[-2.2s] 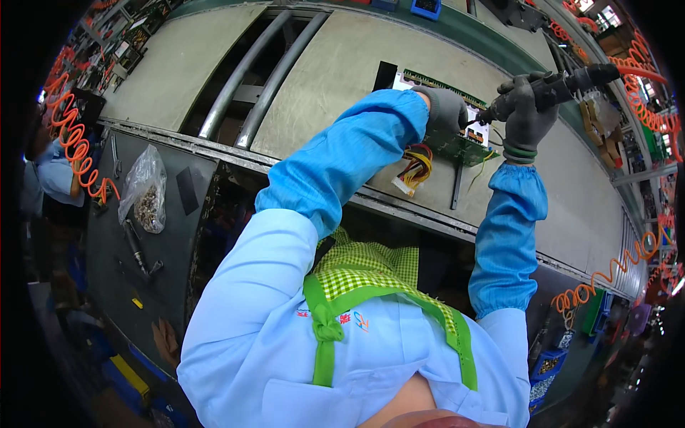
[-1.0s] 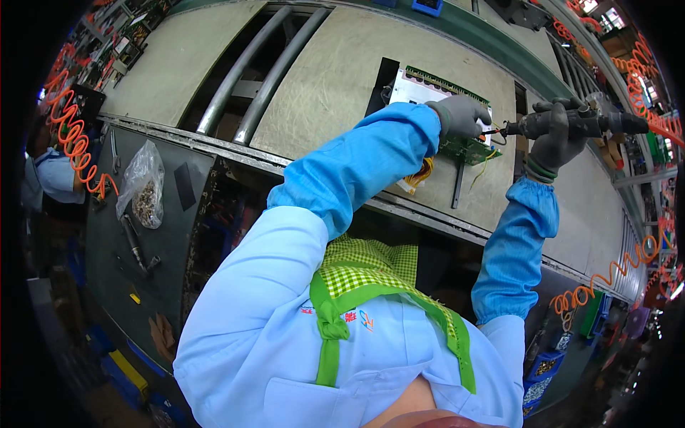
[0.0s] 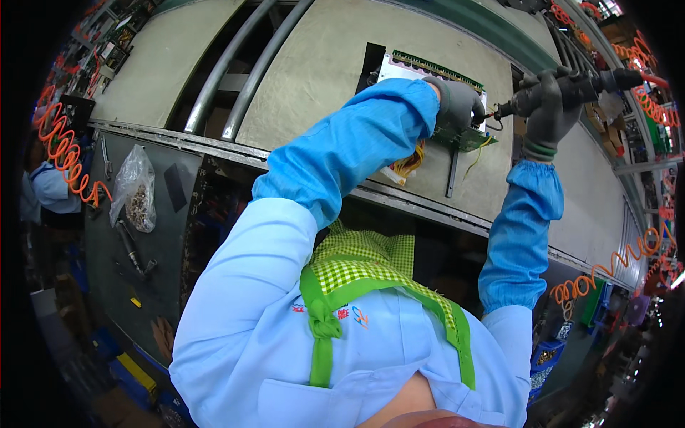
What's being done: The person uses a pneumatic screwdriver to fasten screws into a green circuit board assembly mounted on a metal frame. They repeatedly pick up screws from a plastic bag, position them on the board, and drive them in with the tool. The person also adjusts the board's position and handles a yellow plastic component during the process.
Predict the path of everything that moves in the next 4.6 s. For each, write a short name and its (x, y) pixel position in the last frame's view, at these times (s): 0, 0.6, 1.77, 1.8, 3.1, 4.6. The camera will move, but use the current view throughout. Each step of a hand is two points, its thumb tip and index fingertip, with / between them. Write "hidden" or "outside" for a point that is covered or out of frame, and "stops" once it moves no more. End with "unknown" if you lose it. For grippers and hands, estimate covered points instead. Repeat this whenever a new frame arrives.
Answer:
black pneumatic screwdriver: (563, 94) (560, 92) (525, 174) (525, 173) (507, 158) (480, 6)
left hand: (462, 122)/(476, 125) (471, 124)/(472, 117) (151, 185)/(148, 184) (155, 193)/(154, 190) (195, 109)/(193, 94) (422, 80)/(418, 58)
right hand: (545, 79)/(560, 70) (549, 78)/(564, 70) (514, 163)/(530, 154) (514, 163)/(530, 154) (491, 161)/(508, 149) (441, 3)/outside

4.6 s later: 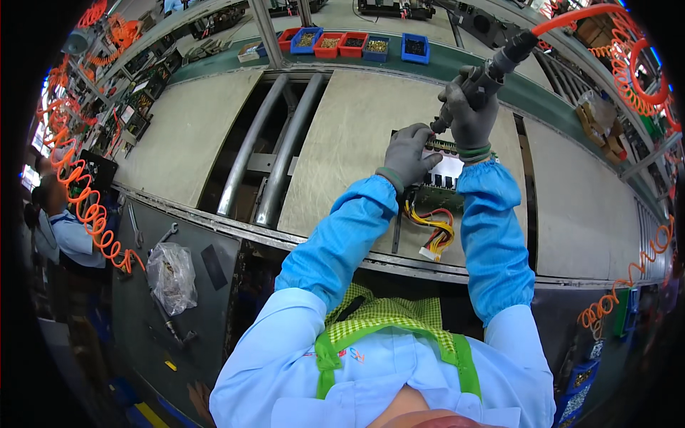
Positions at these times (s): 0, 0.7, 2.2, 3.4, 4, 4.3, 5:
black pneumatic screwdriver: (482, 83) (461, 69) (526, 102) (474, 73) (477, 72) (490, 77) (529, 99)
left hand: (437, 157)/(430, 135) (435, 152)/(424, 135) (433, 121)/(434, 111) (441, 153)/(438, 139) (443, 153)/(439, 139) (444, 151)/(439, 140) (441, 147)/(436, 144)
right hand: (448, 88)/(461, 70) (436, 74)/(445, 62) (503, 100)/(513, 84) (453, 74)/(464, 65) (453, 78)/(464, 67) (464, 77)/(474, 69) (505, 92)/(519, 83)

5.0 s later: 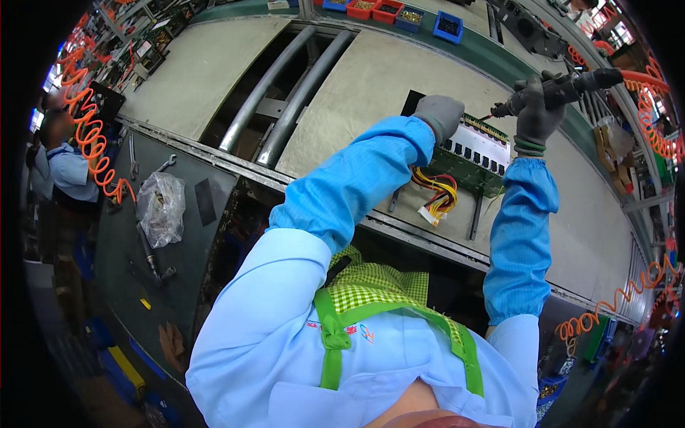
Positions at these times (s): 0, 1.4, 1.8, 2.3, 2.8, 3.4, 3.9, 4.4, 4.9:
black pneumatic screwdriver: (554, 92) (546, 93) (545, 89) (534, 75) (555, 88) (562, 105) stops
left hand: (457, 121)/(453, 118) (468, 136)/(475, 121) (468, 135)/(474, 120) (473, 135)/(472, 121) (476, 128)/(472, 125) (478, 121)/(473, 118) (482, 82)/(484, 85) (486, 144)/(492, 130) (486, 142)/(491, 129)
right hand: (532, 80)/(547, 76) (521, 83)/(532, 74) (523, 76)/(533, 69) (514, 66)/(522, 64) (528, 78)/(544, 67) (542, 93)/(553, 87) (543, 94)/(553, 86) (545, 97)/(554, 89) (541, 91)/(551, 85)

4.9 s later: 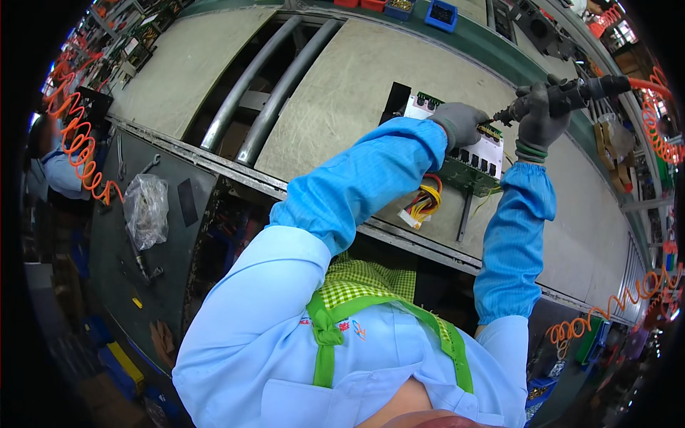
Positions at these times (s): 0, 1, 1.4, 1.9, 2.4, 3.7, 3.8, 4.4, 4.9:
black pneumatic screwdriver: (560, 100) (576, 107) (576, 115) (566, 108) (566, 98) (492, 223) (493, 221) (488, 236) (492, 241)
left hand: (477, 136)/(483, 121) (478, 126)/(476, 120) (485, 113)/(482, 109) (493, 125)/(494, 115) (493, 137)/(491, 127) (133, 191)/(134, 186) (135, 194)/(134, 187) (227, 140)/(231, 136) (387, 163)/(381, 144)
right hand: (537, 83)/(550, 76) (556, 87)/(569, 81) (562, 96)/(574, 93) (550, 92)/(560, 87) (547, 83)/(558, 80) (487, 210)/(510, 201) (488, 209)/(512, 201) (488, 223)/(515, 223) (500, 241)/(526, 238)

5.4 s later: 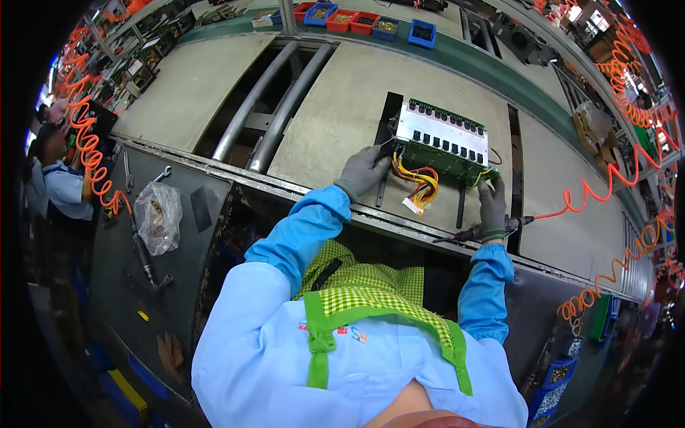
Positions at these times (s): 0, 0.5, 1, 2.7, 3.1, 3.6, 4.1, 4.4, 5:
black pneumatic screwdriver: (487, 230) (487, 230) (487, 230) (490, 224) (490, 217) (492, 221) (521, 226) (587, 169) (456, 35)
green circuit board assembly on metal frame: (440, 142) (442, 139) (450, 113) (425, 105) (421, 102) (420, 119) (440, 141) (434, 137) (430, 137)
left hand: (385, 160)/(383, 149) (390, 140)/(388, 139) (405, 73)/(393, 78) (384, 70)/(372, 74) (388, 87)/(373, 78) (439, 152)/(413, 163) (435, 123)/(429, 108) (400, 121)/(391, 104) (414, 120)/(412, 94)
right hand: (480, 183)/(492, 176) (487, 163)/(492, 168) (513, 140)/(515, 140) (485, 216)/(512, 203) (480, 217)/(505, 198) (487, 214)/(505, 207) (512, 226)/(523, 211) (560, 162)/(574, 142) (441, 42)/(458, 35)

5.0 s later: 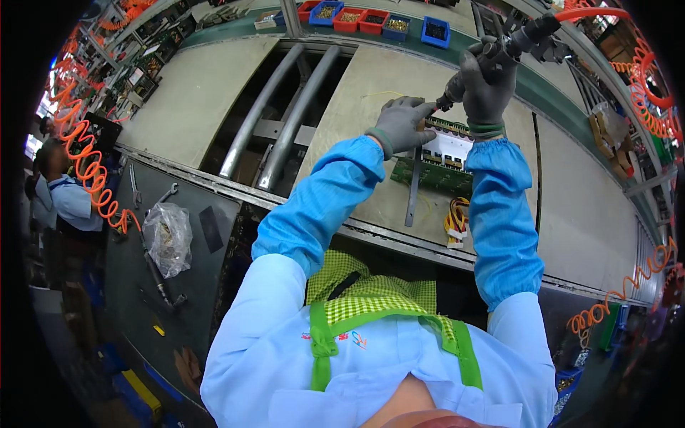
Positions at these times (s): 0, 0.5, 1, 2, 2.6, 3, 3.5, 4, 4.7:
black pneumatic screwdriver: (492, 61) (488, 59) (456, 47) (451, 38) (490, 51) (490, 67) (478, 75) (457, 62) (508, 84)
green circuit board assembly on metal frame: (449, 155) (443, 151) (440, 152) (438, 156) (445, 158) (444, 159) (438, 160) (435, 158) (445, 160)
left hand: (432, 136)/(430, 106) (428, 134)/(426, 111) (427, 131)/(418, 113) (425, 124)/(417, 113) (422, 112)/(418, 106) (420, 116)/(418, 111) (401, 94)/(406, 90) (423, 150)/(424, 132) (422, 137)/(416, 132)
right hand: (465, 55)/(485, 48) (463, 53)/(483, 46) (436, 51)/(444, 38) (435, 40)/(446, 34) (472, 43)/(484, 32) (473, 61)/(484, 47) (461, 71)/(474, 57) (437, 67)/(445, 55) (494, 70)/(497, 60)

